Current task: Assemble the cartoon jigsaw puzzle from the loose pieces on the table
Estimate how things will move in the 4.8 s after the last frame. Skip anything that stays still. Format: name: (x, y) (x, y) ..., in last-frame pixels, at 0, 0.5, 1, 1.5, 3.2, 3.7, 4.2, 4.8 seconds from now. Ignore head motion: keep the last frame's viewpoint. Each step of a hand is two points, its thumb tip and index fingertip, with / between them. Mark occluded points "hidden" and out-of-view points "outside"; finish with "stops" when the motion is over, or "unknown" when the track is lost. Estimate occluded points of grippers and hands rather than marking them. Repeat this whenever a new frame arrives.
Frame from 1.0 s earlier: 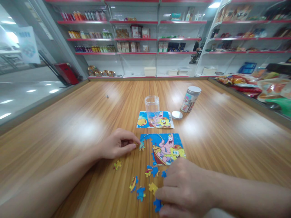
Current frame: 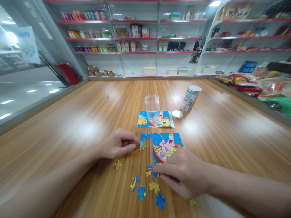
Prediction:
blue jigsaw piece: (160, 200) (160, 200) (160, 200) (160, 200) (161, 202) (160, 201) (162, 201) (168, 200)
right hand: (165, 177)/(155, 174) (164, 177)/(157, 175) (170, 162)/(164, 168) (166, 164)/(173, 175) (166, 213)/(177, 201) (165, 213)/(175, 198) (169, 205)/(169, 196) (171, 215)/(177, 196)

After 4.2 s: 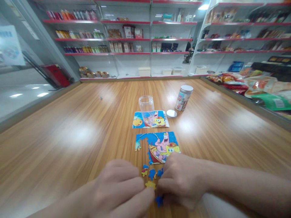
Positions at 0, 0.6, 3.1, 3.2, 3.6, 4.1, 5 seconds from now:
blue jigsaw piece: (159, 200) (165, 198) (141, 140) (140, 140) (141, 140) stops
right hand: (166, 203)/(166, 194) (168, 212)/(173, 193) unknown

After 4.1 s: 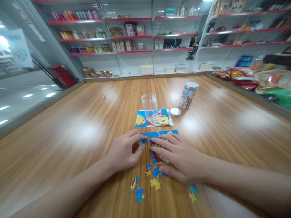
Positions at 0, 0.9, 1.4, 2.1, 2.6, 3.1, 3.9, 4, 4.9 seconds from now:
blue jigsaw piece: (144, 140) (145, 141) (144, 140) (144, 140) (143, 140) (143, 138) (140, 135) (142, 135) (146, 142)
left hand: (141, 145)/(147, 140) (137, 144)/(148, 140) (135, 144)/(144, 138) (143, 144)/(146, 135) (144, 142)/(145, 138) (142, 139)/(143, 138) (142, 135)/(140, 135) (143, 136)/(140, 137) (144, 144)/(146, 141)

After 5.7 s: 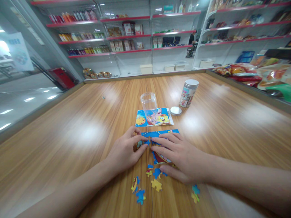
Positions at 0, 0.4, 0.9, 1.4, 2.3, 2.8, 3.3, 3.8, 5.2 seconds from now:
left hand: (145, 145)/(147, 141) (145, 145)/(145, 142) (144, 143)/(146, 140) (145, 144)/(147, 140) (146, 145)/(150, 141) (143, 139)/(147, 139) (142, 137)/(145, 137) (143, 137)/(145, 136) (143, 140)/(147, 141)

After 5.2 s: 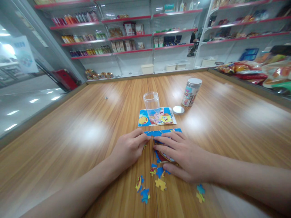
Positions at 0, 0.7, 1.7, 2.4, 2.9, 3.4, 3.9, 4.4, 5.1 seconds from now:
left hand: (146, 139)/(150, 141) (138, 143)/(147, 133) (138, 140)/(147, 139) (139, 140)/(146, 142) (138, 143)/(151, 132) (140, 142)/(149, 141) (141, 143)/(150, 140) (141, 142)/(149, 140) (142, 140)/(147, 140)
right hand: (165, 167)/(156, 151) (164, 168)/(155, 151) (164, 167)/(155, 150) (165, 167)/(155, 150) (165, 167)/(155, 150) (165, 167)/(155, 151) (174, 148)/(163, 145) (187, 128)/(184, 120) (179, 135)/(173, 132)

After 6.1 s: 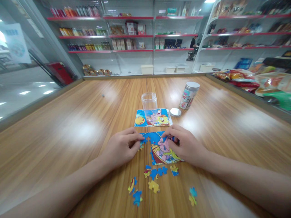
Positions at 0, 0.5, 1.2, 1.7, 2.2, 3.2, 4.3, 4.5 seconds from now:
left hand: (139, 141)/(145, 140) (139, 141)/(144, 140) (140, 141)/(145, 141) (142, 144)/(145, 140) stops
right hand: (171, 140)/(163, 139) (170, 139)/(162, 139) (171, 139)/(164, 140) (171, 139)/(163, 141) (170, 139)/(163, 141) (166, 144)/(163, 141) (166, 161)/(155, 166) (169, 148)/(160, 151)

